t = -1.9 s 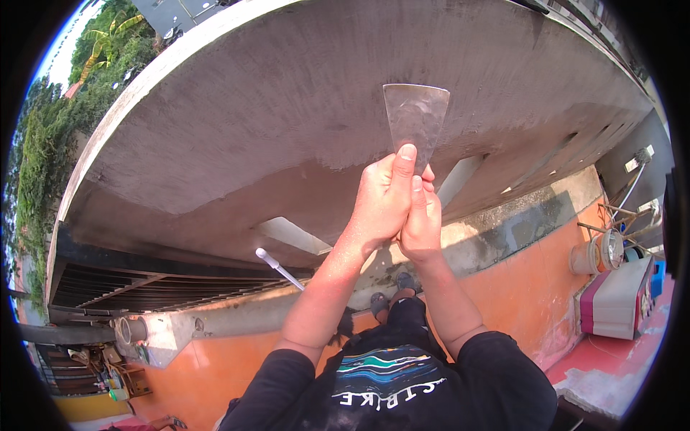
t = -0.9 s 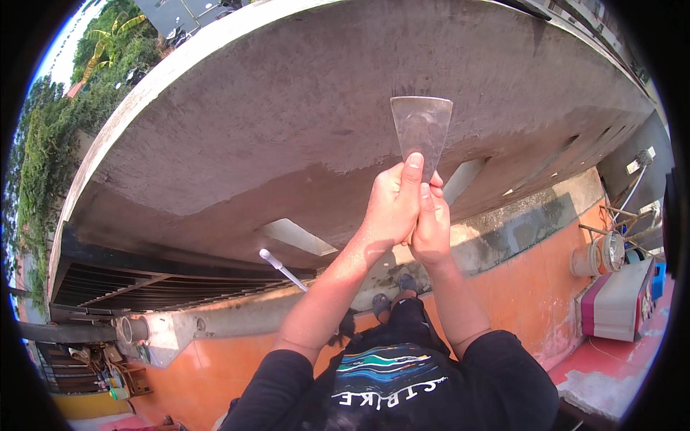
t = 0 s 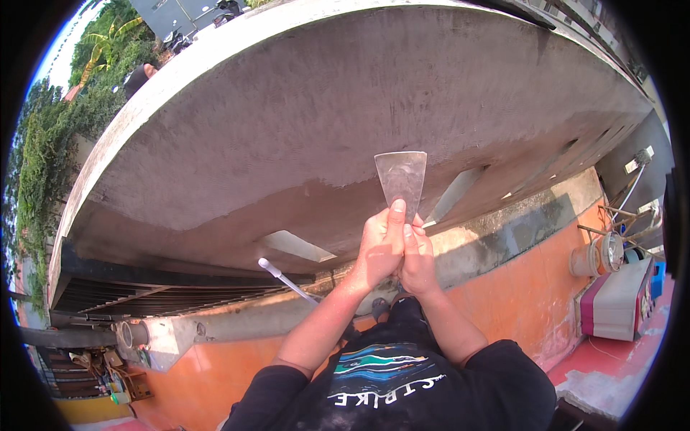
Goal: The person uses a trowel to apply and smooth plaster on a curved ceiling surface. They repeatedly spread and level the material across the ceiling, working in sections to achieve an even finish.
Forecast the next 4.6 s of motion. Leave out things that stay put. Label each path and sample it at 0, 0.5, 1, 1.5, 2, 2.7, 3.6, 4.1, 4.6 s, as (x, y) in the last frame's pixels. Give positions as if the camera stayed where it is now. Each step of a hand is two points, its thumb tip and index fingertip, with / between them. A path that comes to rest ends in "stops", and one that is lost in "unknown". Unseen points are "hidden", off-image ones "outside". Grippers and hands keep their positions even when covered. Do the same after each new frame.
metal putty knife with wooden handle: (401, 193) (392, 202) (395, 205) (426, 124) (398, 206) (398, 209) (420, 236) (443, 316) (447, 312)
left hand: (399, 197)/(417, 222) (392, 202)/(408, 224) (394, 211)/(411, 233) (418, 152)/(431, 182) (395, 215)/(412, 236) (395, 217)/(412, 239) (417, 245)/(430, 254) (394, 342)/(394, 342) (417, 345)/(403, 342)
right hand: (409, 219)/(390, 237) (401, 225)/(382, 237) (404, 231)/(384, 245) (433, 182)/(403, 195) (405, 235)/(390, 246) (406, 238)/(390, 244) (424, 271)/(413, 279) (456, 333)/(451, 341) (450, 332)/(445, 336)

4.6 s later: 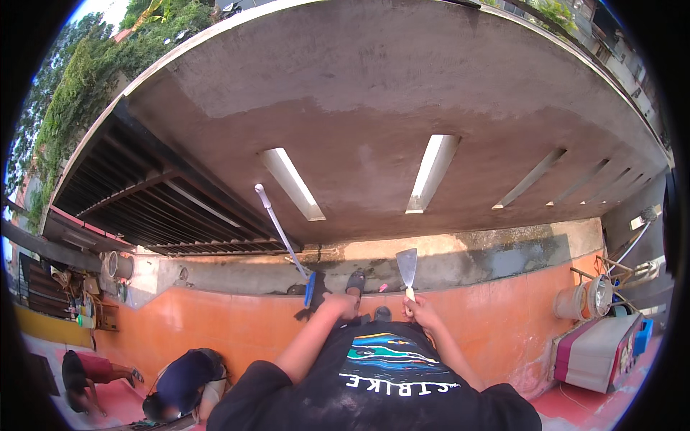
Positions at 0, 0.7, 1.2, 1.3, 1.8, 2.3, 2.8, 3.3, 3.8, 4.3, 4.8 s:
metal putty knife with wooden handle: (409, 275) (372, 147) (374, 132) (378, 101) (376, 153) (371, 145) (380, 142) (372, 149) (376, 132) (373, 143) (377, 132)
left hand: (372, 299)/(360, 297) (373, 154)/(385, 170) (377, 135)/(384, 157) (375, 110)/(386, 133) (374, 158)/(380, 178) (373, 147)/(377, 168) (379, 143)/(383, 166) (372, 152)/(374, 174) (377, 136)/(382, 159) (372, 147)/(376, 170) (377, 145)/(386, 165)
right hand: (408, 296)/(403, 300) (376, 176)/(368, 182) (378, 152)/(371, 157) (381, 134)/(375, 137) (374, 182)/(367, 180) (372, 168)/(365, 169) (377, 173)/(368, 175) (369, 181)/(363, 188) (374, 162)/(366, 169) (371, 172)/(365, 179) (376, 167)/(371, 177)

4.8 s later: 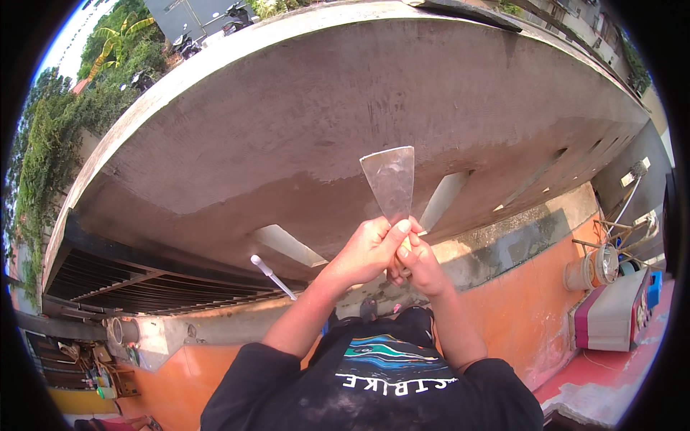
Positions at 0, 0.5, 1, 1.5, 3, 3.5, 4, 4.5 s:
metal putty knife with wooden handle: (394, 200) (412, 278) (392, 220) (383, 205) (391, 207) (385, 203) (391, 191) (376, 204)
left hand: (400, 223)/(410, 239) (428, 297)/(435, 301) (398, 236)/(416, 246) (384, 217)/(402, 234) (394, 214)/(411, 237) (388, 212)/(398, 234) (391, 202)/(412, 219) (376, 210)/(390, 235)
right hand: (401, 246)/(394, 254) (425, 307)/(419, 311) (409, 254)/(395, 249) (395, 239)/(386, 240) (404, 239)/(395, 247) (395, 236)/(389, 244) (408, 221)/(402, 220) (384, 235)/(375, 241)

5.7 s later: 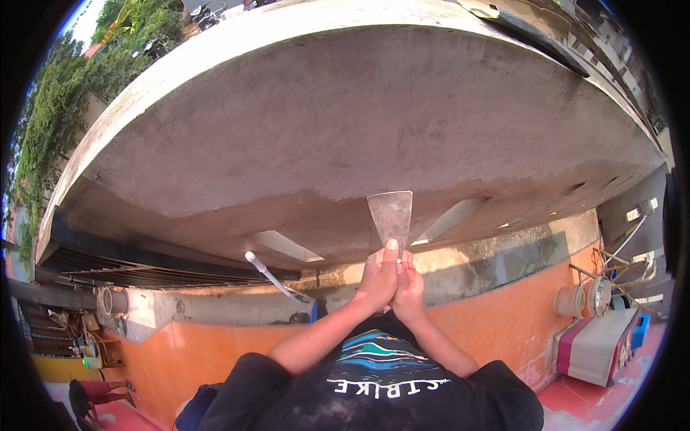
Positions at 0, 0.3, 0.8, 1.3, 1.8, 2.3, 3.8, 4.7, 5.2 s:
metal putty knife with wooden handle: (392, 230) (397, 203) (395, 221) (397, 218) (410, 220) (358, 182) (396, 224) (393, 223) (388, 221)
left hand: (393, 240)/(405, 265) (397, 212)/(413, 240) (395, 234)/(409, 262) (404, 225)/(418, 254) (408, 228)/(423, 257) (362, 201)/(394, 232) (395, 229)/(404, 244) (395, 233)/(402, 245) (389, 231)/(394, 247)
right hand: (398, 265)/(388, 263) (401, 242)/(395, 245) (402, 260)/(391, 265) (408, 250)/(401, 257) (416, 257)/(404, 267) (386, 231)/(383, 227) (392, 254)/(381, 258) (399, 260)/(386, 264) (393, 259)/(371, 265)

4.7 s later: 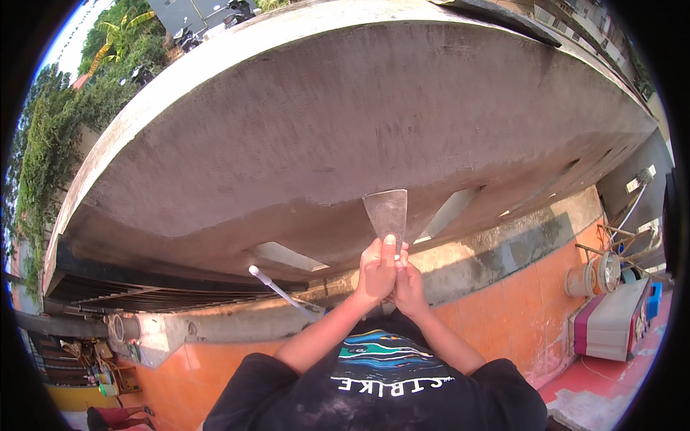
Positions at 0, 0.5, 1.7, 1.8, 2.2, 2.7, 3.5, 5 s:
metal putty knife with wooden handle: (389, 226) (384, 226) (394, 223) (395, 223) (412, 200) (393, 225) stops
left hand: (391, 236)/(401, 247) (385, 235)/(393, 251) (394, 233)/(403, 248) (394, 227)/(405, 243) (412, 208)/(424, 227) (396, 232)/(406, 248) (399, 232)/(411, 247) (399, 232)/(412, 246)
right hand: (399, 262)/(387, 268) (393, 262)/(372, 271) (400, 258)/(385, 271) (398, 253)/(385, 265) (419, 240)/(397, 245) (398, 261)/(386, 270) (403, 261)/(391, 274) (407, 261)/(398, 275)

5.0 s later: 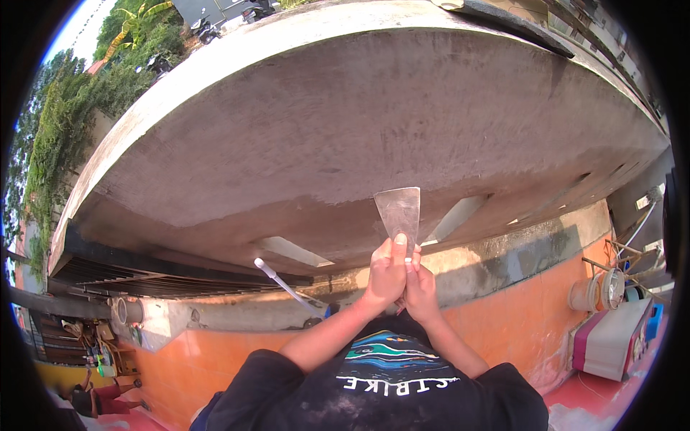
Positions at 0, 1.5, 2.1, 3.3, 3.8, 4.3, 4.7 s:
metal putty knife with wooden handle: (401, 225) (394, 188) (385, 225) (409, 224) (414, 226) (408, 186) (406, 234)
left hand: (402, 236)/(414, 250) (389, 203)/(406, 222) (384, 233)/(397, 248) (409, 232)/(420, 248) (411, 231)/(421, 249) (405, 202)/(416, 223) (406, 242)/(415, 259)
right hand: (408, 265)/(398, 277) (398, 235)/(392, 249) (392, 260)/(381, 275) (412, 260)/(403, 269) (412, 259)/(398, 263) (410, 237)/(397, 241) (409, 269)/(394, 262)

